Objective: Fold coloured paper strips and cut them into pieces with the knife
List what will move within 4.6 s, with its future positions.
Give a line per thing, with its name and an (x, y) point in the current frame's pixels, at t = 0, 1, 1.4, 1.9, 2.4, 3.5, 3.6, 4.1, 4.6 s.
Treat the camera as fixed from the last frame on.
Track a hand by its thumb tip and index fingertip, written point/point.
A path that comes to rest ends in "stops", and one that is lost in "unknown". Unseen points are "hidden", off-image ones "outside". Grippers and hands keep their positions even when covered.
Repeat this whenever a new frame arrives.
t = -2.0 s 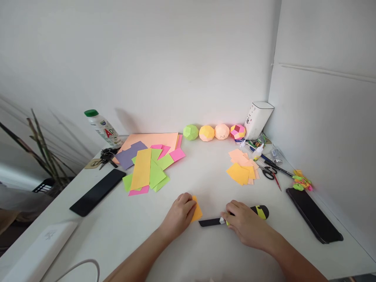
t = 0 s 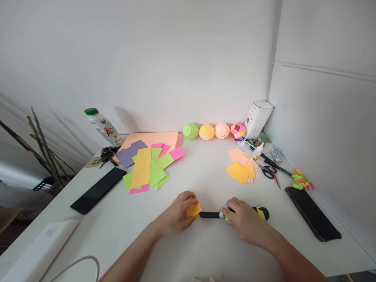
black and lime utility knife: (235, 214) (236, 220) (239, 220) (240, 223) (235, 224) (231, 214) (232, 214) (226, 211) (221, 206)
left hand: (193, 217)/(200, 204) (194, 215)/(200, 213) (194, 211)/(200, 209) (191, 211)/(199, 211) (187, 214)/(195, 214) (190, 217)/(195, 216) (189, 218)/(195, 217) (182, 217)/(192, 219) (189, 213)/(192, 220)
right hand: (232, 218)/(222, 214) (229, 224)/(222, 219) (231, 223)/(225, 218) (232, 225)/(224, 219) (227, 225)/(219, 216) (223, 215)/(215, 208) (222, 214)/(214, 207) (217, 211)/(211, 204) (213, 205)/(209, 199)

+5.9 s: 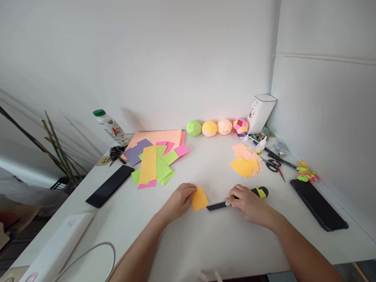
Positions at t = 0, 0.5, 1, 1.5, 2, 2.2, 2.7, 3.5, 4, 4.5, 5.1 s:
black and lime utility knife: (239, 200) (235, 198) (238, 193) (239, 194) (239, 194) (239, 194) (239, 194) (238, 191) (255, 182) (268, 187) (269, 188)
small folded orange paper pieces: (199, 199) (198, 197) (203, 193) (214, 206) (215, 205) (215, 207) (218, 211) (244, 166) stops
long orange paper strip: (149, 164) (149, 164) (149, 164) (149, 164) (149, 164) (149, 164) (149, 164) (150, 159) (150, 162) (158, 166) (213, 214)
left hand: (192, 195)/(199, 194) (201, 205)/(200, 200) (198, 192)/(196, 199) (207, 200)/(203, 213) (208, 198)/(214, 213) (211, 202)/(216, 218) (214, 206)/(216, 219) (156, 178)/(158, 172) (154, 179)/(157, 179) (167, 178)/(170, 181) (212, 201)/(208, 211)
right hand: (239, 202)/(225, 203) (233, 199)/(220, 197) (232, 192)/(224, 190) (223, 202)/(230, 211) (223, 200)/(229, 212) (221, 202)/(230, 213) (217, 208)/(219, 210) (241, 184)/(236, 177) (252, 182)/(243, 174) (249, 181)/(245, 174) (222, 210)/(222, 216)

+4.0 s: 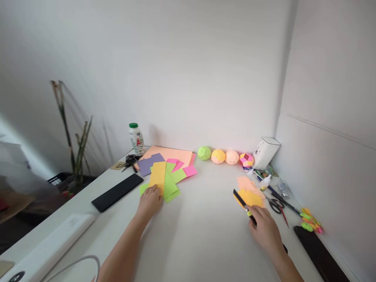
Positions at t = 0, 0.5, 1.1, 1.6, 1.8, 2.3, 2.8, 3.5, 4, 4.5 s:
black and lime utility knife: (256, 221) (270, 230) stops
long orange paper strip: (157, 177) (167, 182) (213, 244) (215, 237) (214, 236) (211, 235) (210, 230) stops
left hand: (158, 195)/(160, 196) (174, 196)/(175, 200) (214, 230)/(208, 242) (204, 243)/(208, 228) (208, 254)/(215, 257) (207, 255)/(213, 245) (208, 253)/(212, 242) (210, 256)/(212, 243) (209, 252)/(211, 243) (208, 251)/(210, 242)
right hand: (253, 219)/(245, 209) (250, 218)/(247, 210) (222, 244)/(221, 251) (227, 237)/(222, 232) (227, 236)/(220, 233) (226, 237)/(217, 232) (224, 235)/(216, 232) (225, 238)/(215, 227) stops

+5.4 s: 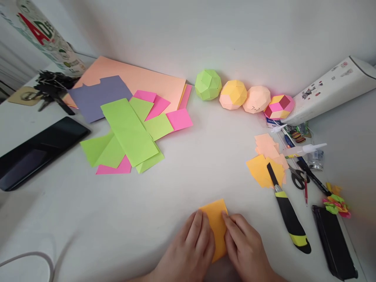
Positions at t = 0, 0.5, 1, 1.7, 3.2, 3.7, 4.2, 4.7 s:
long orange paper strip: (214, 230) (216, 229) (217, 228) (220, 227) outside (226, 262) outside (213, 271)
left hand: (210, 246)/(211, 228) (208, 232)/(211, 226) (218, 236)/(215, 219) (219, 252)/(210, 223) (218, 274)/(211, 274) (204, 246)/(205, 243) (219, 273)/(205, 274) (208, 241)/(203, 241)
right hand: (231, 227)/(220, 215) (232, 227)/(219, 217) (229, 228)/(221, 226) (235, 230)/(236, 210) outside (249, 246)/(253, 256) (232, 272)/(238, 279) (244, 230)/(241, 234)

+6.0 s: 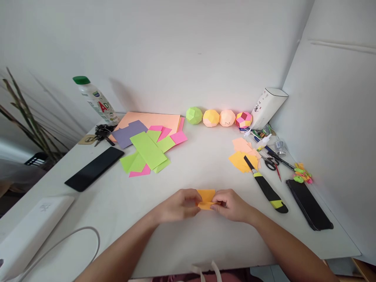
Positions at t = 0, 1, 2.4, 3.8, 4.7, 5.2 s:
long orange paper strip: (206, 200) (206, 200) (203, 206) (203, 191) stops
left hand: (197, 209)/(202, 208) (199, 201)/(201, 196) (200, 191)/(200, 187) (194, 192)/(196, 202) (192, 197)/(201, 191) (192, 196)/(199, 193)
right hand: (212, 206)/(218, 212) (214, 194)/(210, 199) (217, 207)/(211, 216) (210, 185)/(210, 195) (210, 184)/(210, 189) (209, 184)/(209, 191)

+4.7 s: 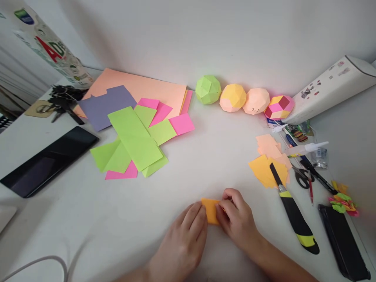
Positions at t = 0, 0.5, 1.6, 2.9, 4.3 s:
left hand: (197, 228)/(209, 215) (197, 225)/(206, 216) (198, 223)/(207, 214) (198, 224)/(206, 217) (189, 226)/(193, 238)
right hand: (223, 204)/(222, 213) (222, 204)/(221, 214) (226, 207)/(221, 208) (228, 214)/(219, 211) (228, 219)/(234, 208)

